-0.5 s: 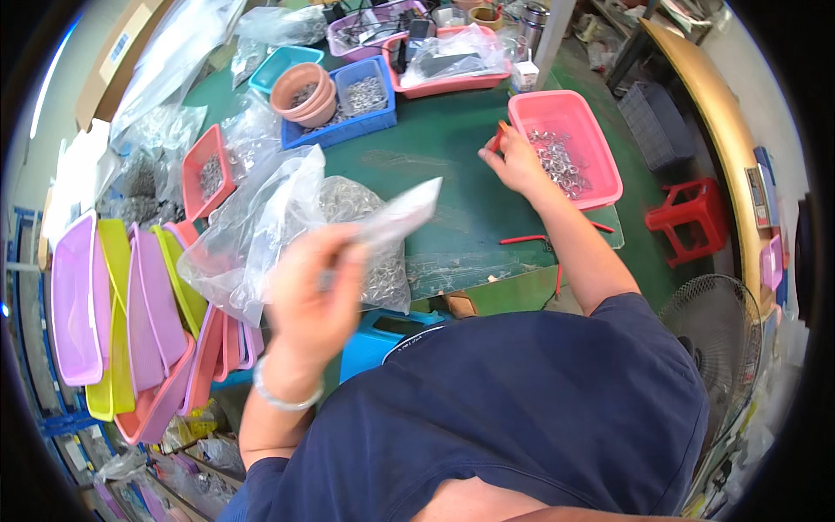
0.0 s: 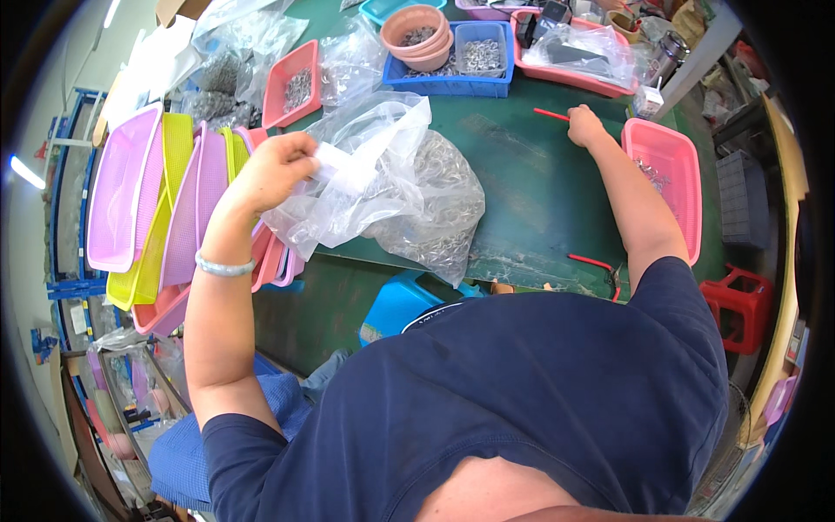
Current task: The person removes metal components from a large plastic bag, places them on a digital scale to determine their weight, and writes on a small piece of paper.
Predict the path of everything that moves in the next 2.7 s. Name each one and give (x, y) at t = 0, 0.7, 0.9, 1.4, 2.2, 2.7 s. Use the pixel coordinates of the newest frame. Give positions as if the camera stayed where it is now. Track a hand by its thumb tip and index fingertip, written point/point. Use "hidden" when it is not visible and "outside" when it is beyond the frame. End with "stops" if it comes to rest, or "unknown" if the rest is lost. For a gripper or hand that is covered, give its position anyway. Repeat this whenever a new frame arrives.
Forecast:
red pen: (561, 116) (580, 98) stops
large plastic bag of metal parts: (391, 187) (391, 187) (391, 187) (399, 181) (413, 166) (395, 196)
left hand: (314, 165)/(317, 158) (345, 163)/(349, 159) (240, 210)/(233, 183) (352, 168)/(329, 134) (345, 210)/(345, 185) (400, 382)/(399, 380)
right hand: (576, 127)/(571, 118) (556, 108)/(556, 94) (489, 174)/(489, 119) (395, 214)/(365, 136) (373, 178)/(356, 164) (370, 185)/(361, 183)

